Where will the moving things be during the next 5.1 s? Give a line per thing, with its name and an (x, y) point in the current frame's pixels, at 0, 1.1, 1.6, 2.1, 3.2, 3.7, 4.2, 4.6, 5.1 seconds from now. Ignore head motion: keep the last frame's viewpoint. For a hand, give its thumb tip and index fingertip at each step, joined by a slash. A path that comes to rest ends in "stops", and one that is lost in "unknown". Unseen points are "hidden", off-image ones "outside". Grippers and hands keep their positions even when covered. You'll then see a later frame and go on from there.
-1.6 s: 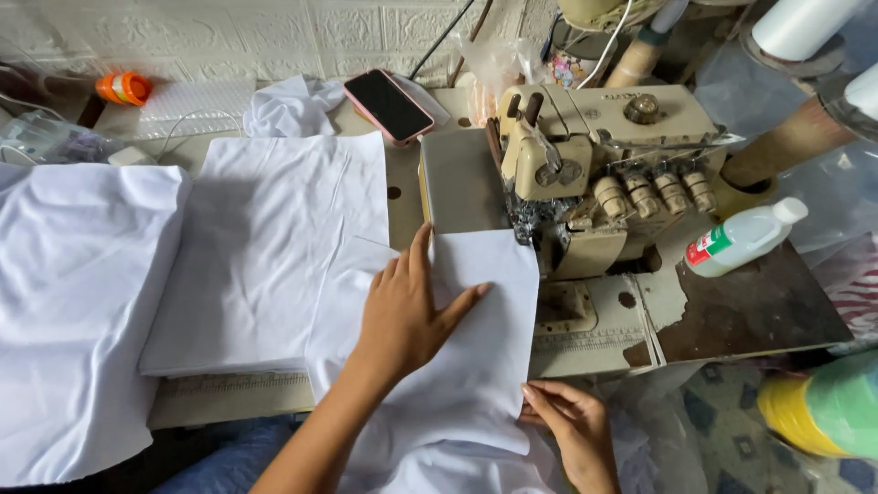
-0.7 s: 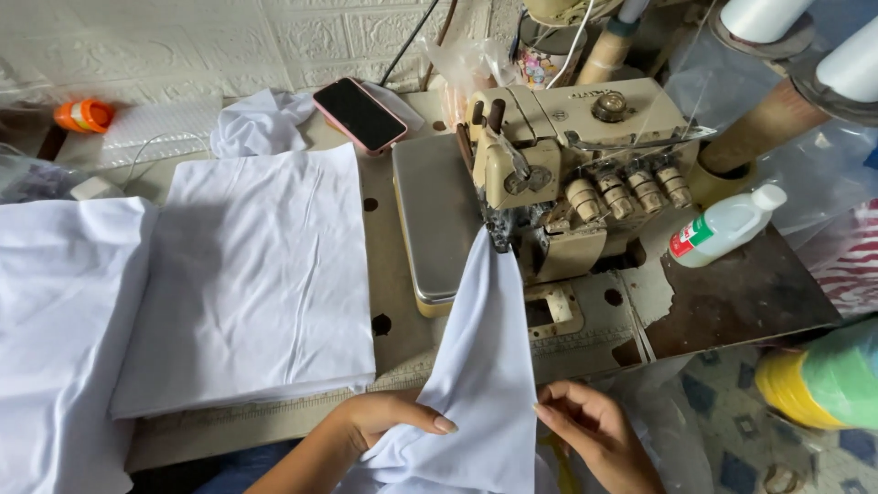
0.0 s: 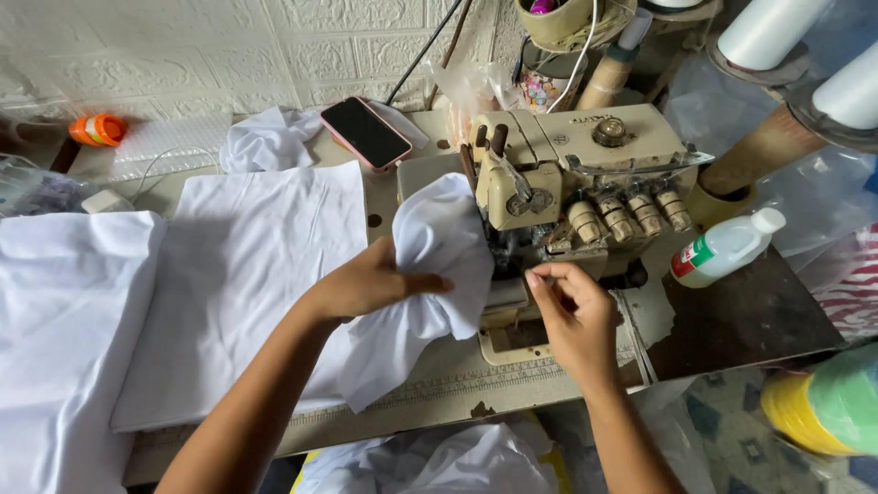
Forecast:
white fabric piece: (425, 281) (547, 390) (458, 470) (437, 390) (454, 386) (481, 409) (484, 403) (451, 350) (422, 272)
left hand: (448, 290)/(454, 264) (410, 351)/(428, 344) (454, 386)/(444, 388) (347, 289)/(345, 264) (483, 317)/(448, 257) (462, 446)/(469, 437) (440, 462)/(475, 445) (449, 405)/(468, 353) (439, 325)/(439, 300)
right hand: (529, 277)/(526, 281) (649, 384)/(648, 378) (532, 424)/(476, 359) (509, 335)/(526, 290) (529, 425)/(529, 420) (547, 449)/(561, 462) (562, 444)/(583, 463) (533, 346)/(536, 356) (518, 316)/(509, 299)

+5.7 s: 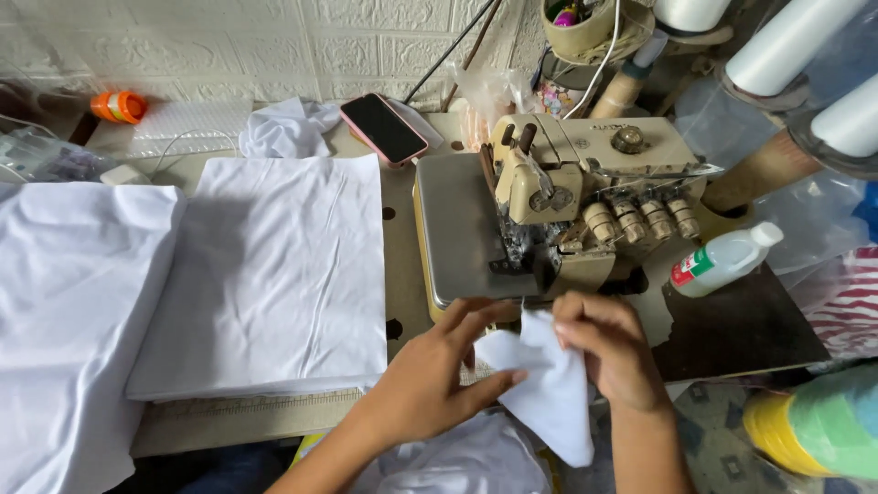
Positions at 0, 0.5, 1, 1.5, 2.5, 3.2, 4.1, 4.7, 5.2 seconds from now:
white fabric piece: (542, 377) (507, 399) (513, 372) (509, 398) (464, 340) (457, 326) (440, 297) (433, 334) (473, 380)
left hand: (518, 376)/(521, 324) (474, 316)/(482, 334) (473, 336)/(485, 353) (486, 389)/(485, 339) (470, 250)/(473, 247) (530, 325)/(501, 234) (421, 309)/(420, 297) outside/(470, 442) (435, 367)/(413, 348)
right hand: (567, 321)/(580, 345) (555, 396)/(545, 356) (491, 397)/(516, 352) (537, 395)/(530, 380) (509, 344)/(512, 300) (517, 338)/(557, 275) (515, 335)/(504, 325) (551, 369)/(471, 392) (548, 462)/(527, 454)

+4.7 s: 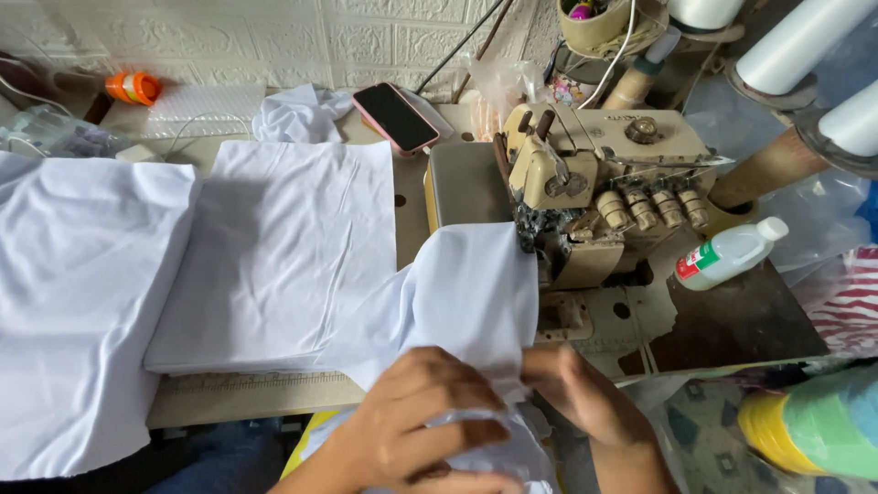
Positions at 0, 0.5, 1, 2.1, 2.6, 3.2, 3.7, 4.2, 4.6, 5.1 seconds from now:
white fabric piece: (446, 316) (477, 368) (481, 351) (485, 335) (475, 323) (448, 278) (475, 363) (441, 466) stops
left hand: (508, 474)/(486, 415) (444, 351)/(422, 332) (450, 325)/(425, 350) (444, 342)/(449, 341) (441, 369)/(450, 342) (432, 340)/(433, 312) (439, 436)/(433, 374) (359, 395)/(353, 369) (376, 353)/(381, 347) (364, 333)/(366, 333)
right hand: (563, 351)/(482, 373) (550, 449)/(529, 441) (577, 467)/(531, 428) (563, 418)/(534, 376) (573, 437)/(576, 394) (509, 315)/(504, 294) (537, 337)/(522, 319) (525, 474)/(553, 455) outside/(530, 480) (408, 372)/(385, 346)

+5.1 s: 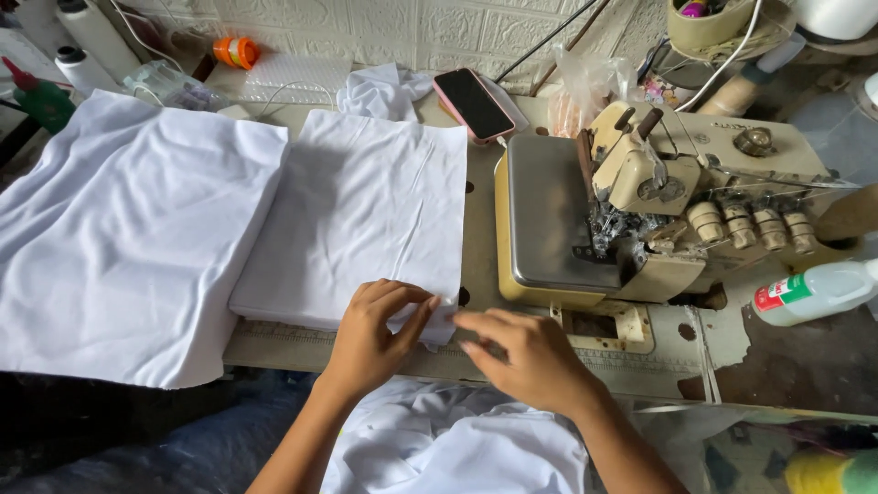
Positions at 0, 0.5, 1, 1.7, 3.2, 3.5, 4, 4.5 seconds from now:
white fabric piece: (361, 220) (369, 207) (365, 173) (509, 349) (515, 361) (534, 370) (539, 362) (539, 277)
left hand: (435, 305)/(435, 306) (424, 273)/(426, 272) (237, 197)/(251, 179) (412, 242)/(403, 261) (520, 332)/(488, 308) (514, 385)/(529, 386) (510, 404)/(538, 389) (578, 320)/(582, 284)
right hand: (469, 351)/(450, 321) (450, 271)/(445, 267) (488, 160)/(485, 158) (673, 268)/(677, 262) (581, 399)/(584, 395) (592, 423)/(597, 421) (607, 407)/(611, 408) (628, 272)/(625, 271)

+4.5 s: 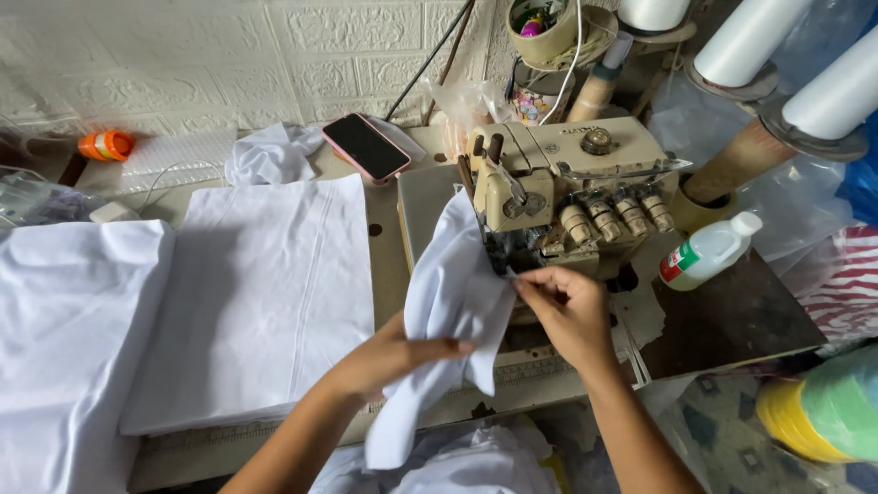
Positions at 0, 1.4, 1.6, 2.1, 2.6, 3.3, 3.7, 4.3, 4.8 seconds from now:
white fabric piece: (446, 309) (480, 420) (481, 472) (429, 383) (441, 389) (446, 386) (467, 406) (484, 404) (459, 320)
left hand: (468, 353)/(476, 310) (437, 361)/(458, 374) (468, 440)/(485, 464) (317, 306)/(336, 309) (496, 333)/(490, 280) (496, 316)/(479, 266) (453, 380)/(408, 391) (421, 460)/(444, 452) (445, 393)/(463, 333)
right hand: (518, 287)/(517, 286) outside/(588, 482) (594, 385)/(519, 326) (521, 323)/(516, 309) (512, 333)/(531, 301) (522, 410)/(526, 407) (529, 420)/(535, 424) (551, 437)/(563, 446) (532, 322)/(530, 325)

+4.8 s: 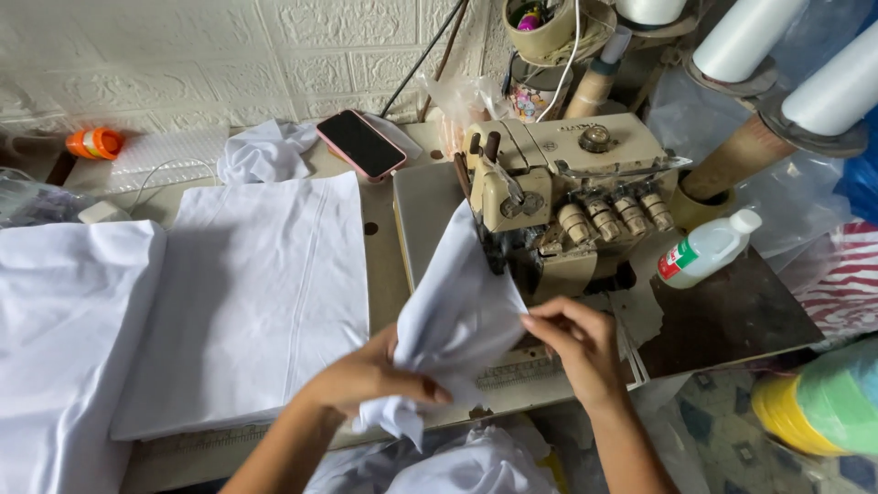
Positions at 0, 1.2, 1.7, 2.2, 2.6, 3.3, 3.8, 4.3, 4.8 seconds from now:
white fabric piece: (453, 322) (516, 420) (474, 416) (478, 406) (474, 379) (452, 409) (438, 327) (442, 306) (434, 287)
left hand: (438, 398)/(458, 335) (494, 411)/(499, 350) (442, 340)/(445, 355) (455, 369)/(471, 377) (453, 396)/(468, 346) (321, 351)/(335, 356) (444, 238)/(437, 225) (516, 313)/(474, 222) (460, 272)/(451, 230)
right hand: (527, 324)/(525, 328) (540, 355)/(546, 378) (541, 391)/(522, 357) (488, 404)/(494, 374) (521, 395)/(509, 380) (580, 428)/(572, 369) (521, 342)/(513, 351) (525, 343)/(504, 335) (536, 323)/(517, 320)

